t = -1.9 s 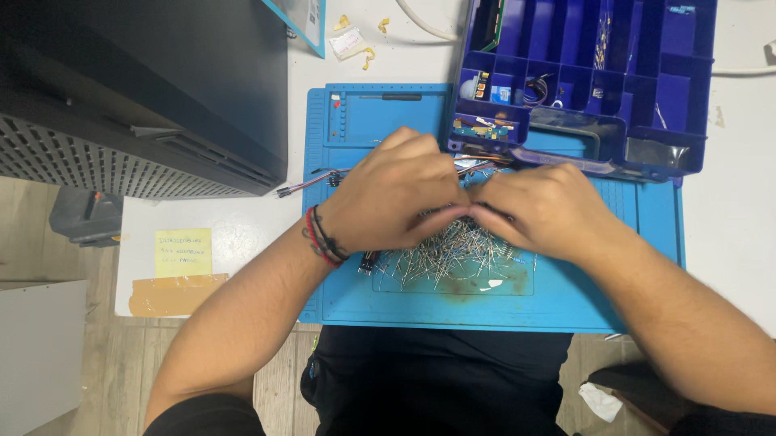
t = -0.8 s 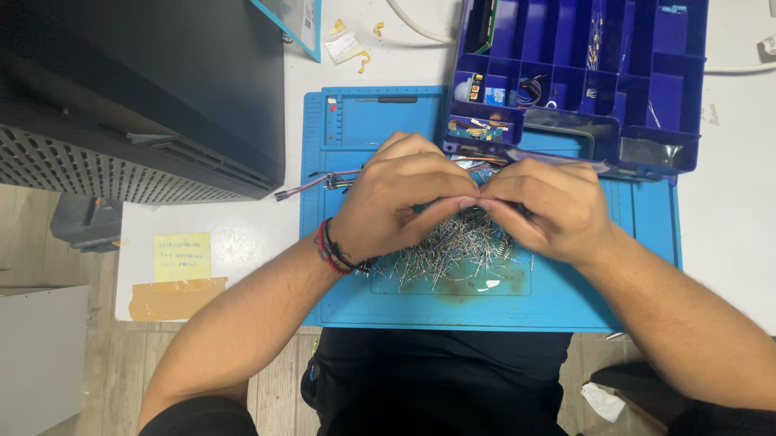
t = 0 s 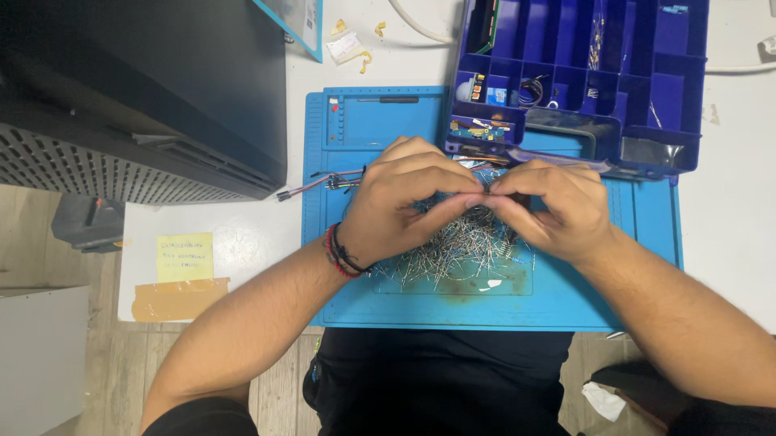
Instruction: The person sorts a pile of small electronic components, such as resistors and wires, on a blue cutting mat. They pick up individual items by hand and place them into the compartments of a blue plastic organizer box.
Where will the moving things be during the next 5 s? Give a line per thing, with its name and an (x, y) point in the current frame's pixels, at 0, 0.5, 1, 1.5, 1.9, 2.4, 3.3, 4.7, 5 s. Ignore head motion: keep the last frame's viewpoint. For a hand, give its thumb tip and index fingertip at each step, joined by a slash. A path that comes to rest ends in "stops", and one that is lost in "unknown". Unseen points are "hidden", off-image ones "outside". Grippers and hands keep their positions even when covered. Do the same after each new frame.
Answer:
small resistor with wire leads: (485, 195) (492, 190) (488, 193) (483, 193) (484, 204) (488, 212) (623, 33) hidden hidden
left hand: (479, 198)/(483, 193) (480, 196)/(488, 191) (478, 196)/(487, 192) (474, 195)/(482, 190) (479, 207)/(485, 203) (482, 216)/(480, 218) (465, 184)/(464, 167) (472, 220)/(475, 218) (472, 198)/(480, 195)
right hand: (481, 193)/(488, 188) (489, 186)/(496, 183) (487, 185)/(492, 189) (491, 190)/(497, 191) (483, 200)/(489, 200) (488, 209)/(494, 211) (633, 47)/(639, 46) (490, 207)/(483, 184) (483, 219)/(484, 185)

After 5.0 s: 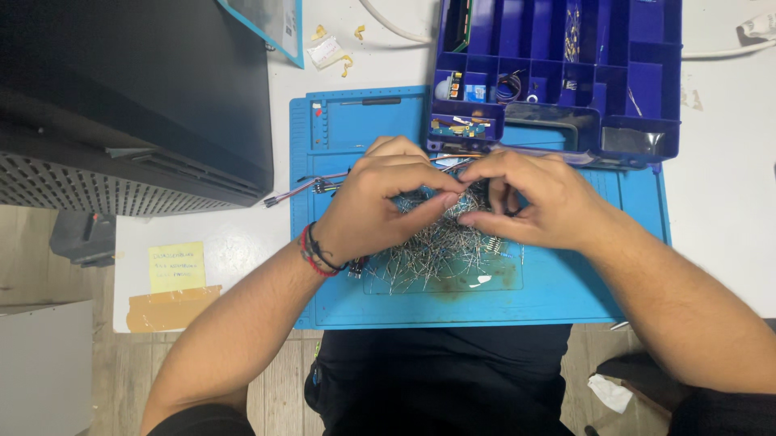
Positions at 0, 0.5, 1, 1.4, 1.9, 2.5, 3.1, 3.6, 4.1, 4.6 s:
right hand: (466, 216)/(465, 182) (466, 191)/(469, 191) (466, 188)/(473, 190) stops

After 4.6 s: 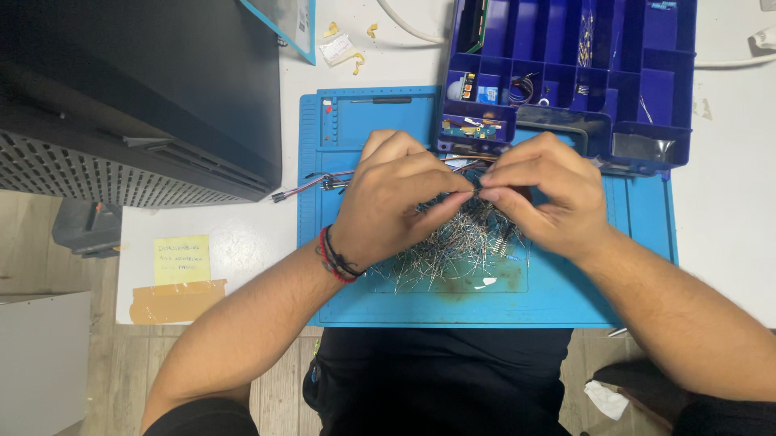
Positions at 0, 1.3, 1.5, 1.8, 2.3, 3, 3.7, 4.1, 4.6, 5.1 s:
left hand: (467, 193)/(470, 188) (469, 188)/(466, 172) (469, 185)/(464, 170) (435, 192)/(467, 181) (333, 134)/(334, 151) (258, 108)/(293, 107) (283, 105)/(294, 124) (263, 109)/(290, 119) (251, 118)/(297, 169) (249, 109)/(300, 111)
right hand: (479, 185)/(481, 183) (601, 53)/outside (612, 39)/outside (596, 75)/(645, 94) (462, 215)/(483, 224) (463, 242)/(472, 245) (452, 242)/(458, 243) (469, 255)/(477, 261) (459, 258)/(469, 264) (450, 237)/(464, 235)

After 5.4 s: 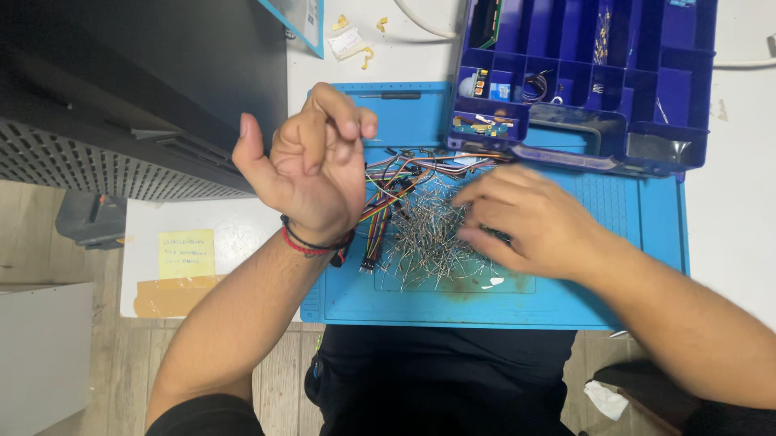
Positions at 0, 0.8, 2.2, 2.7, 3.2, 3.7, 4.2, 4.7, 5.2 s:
small resistor with bent wire leads: hidden hidden hidden hidden hidden (484, 188) (486, 182) (481, 182) (494, 203)
left hand: (242, 126)/(314, 175) (249, 110)/(309, 122) (253, 103)/(335, 120) (313, 112)/(373, 133) (462, 205)/(475, 188) (470, 191)/(483, 183) (475, 185)/(480, 181) (469, 176)/(477, 171) (489, 194)/(493, 184)
right hand: (458, 234)/(475, 226) (456, 233)/(467, 227) (455, 242)/(465, 233) (443, 219)/(442, 206) (461, 207)/(462, 206) (494, 181)/(497, 181) (491, 187)/(495, 174) (504, 178)/(506, 171) (487, 202)/(497, 193)

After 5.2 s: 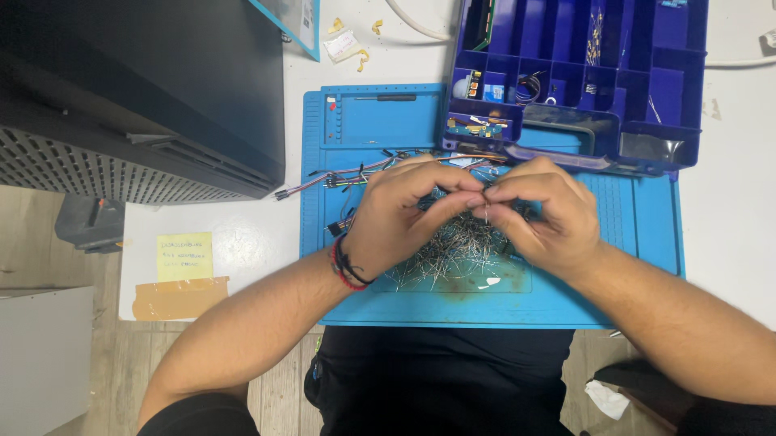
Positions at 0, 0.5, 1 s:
right hand: (479, 203)/(489, 194) (484, 195)/(492, 195) (489, 187)/(494, 191)

